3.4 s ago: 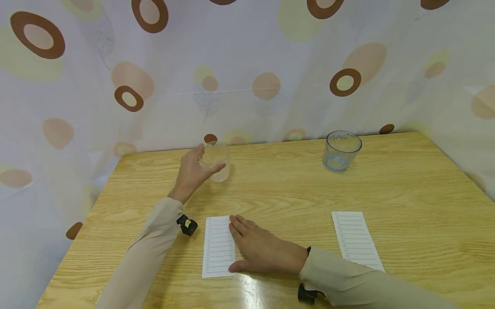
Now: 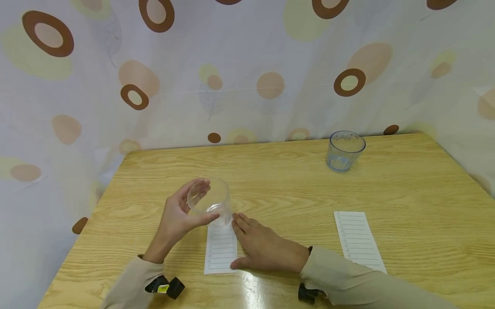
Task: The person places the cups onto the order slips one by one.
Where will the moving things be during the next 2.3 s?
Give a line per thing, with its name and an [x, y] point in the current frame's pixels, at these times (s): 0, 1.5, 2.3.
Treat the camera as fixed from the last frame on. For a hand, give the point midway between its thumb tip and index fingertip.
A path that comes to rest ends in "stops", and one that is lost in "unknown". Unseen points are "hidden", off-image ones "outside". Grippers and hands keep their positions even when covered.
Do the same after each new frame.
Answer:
clear colorless plastic cup: [210, 202] [213, 225] [215, 228]
left hand: [219, 195] [222, 220] [251, 218]

